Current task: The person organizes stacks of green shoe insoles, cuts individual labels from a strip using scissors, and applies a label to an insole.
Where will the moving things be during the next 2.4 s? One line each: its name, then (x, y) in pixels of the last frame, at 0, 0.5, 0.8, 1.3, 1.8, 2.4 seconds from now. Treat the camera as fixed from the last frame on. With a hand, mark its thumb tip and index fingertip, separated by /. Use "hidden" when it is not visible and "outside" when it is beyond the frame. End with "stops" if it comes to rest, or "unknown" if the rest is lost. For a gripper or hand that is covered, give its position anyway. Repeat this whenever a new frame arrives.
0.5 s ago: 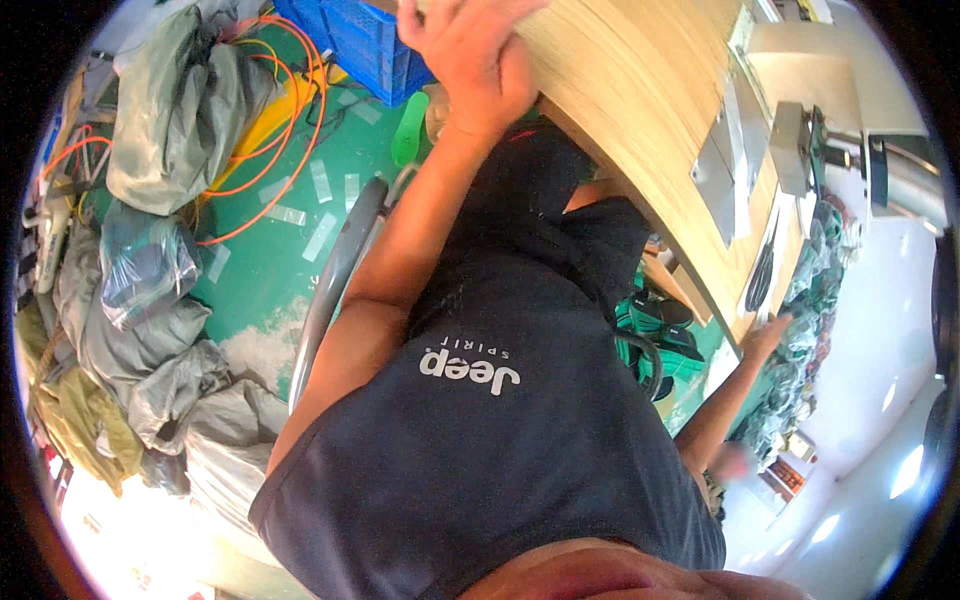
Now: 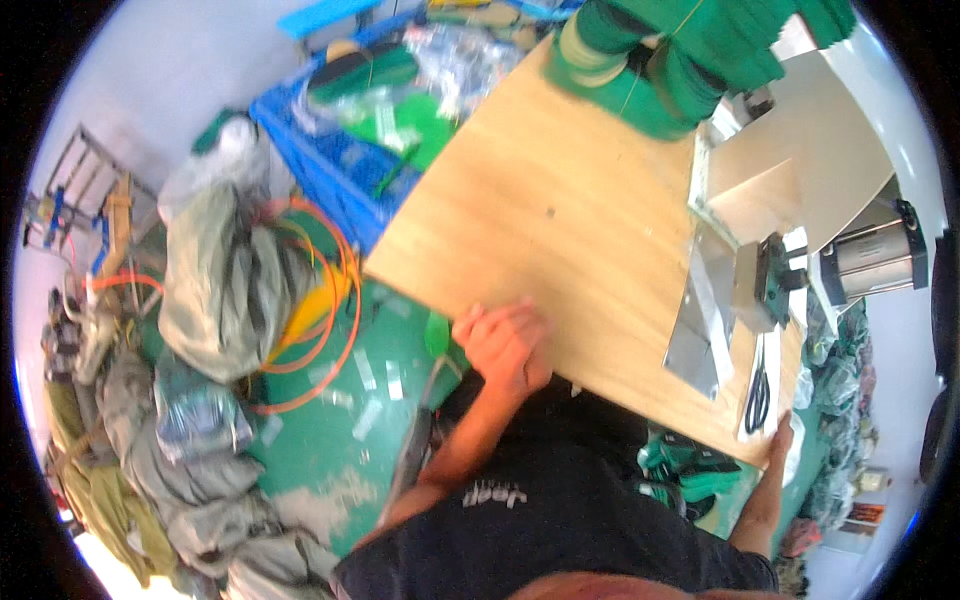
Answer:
left hand: (529, 331)/(536, 327) (505, 328)/(520, 328) (461, 298)/(481, 296) (341, 233)/(333, 199) (349, 172)/(322, 199) (354, 155)/(319, 176)
right hand: (790, 421)/(779, 430) (775, 443)/(759, 455) (765, 441)/(754, 454) (764, 431)/(753, 438) (792, 354)/(775, 358) (777, 330)/(772, 328)

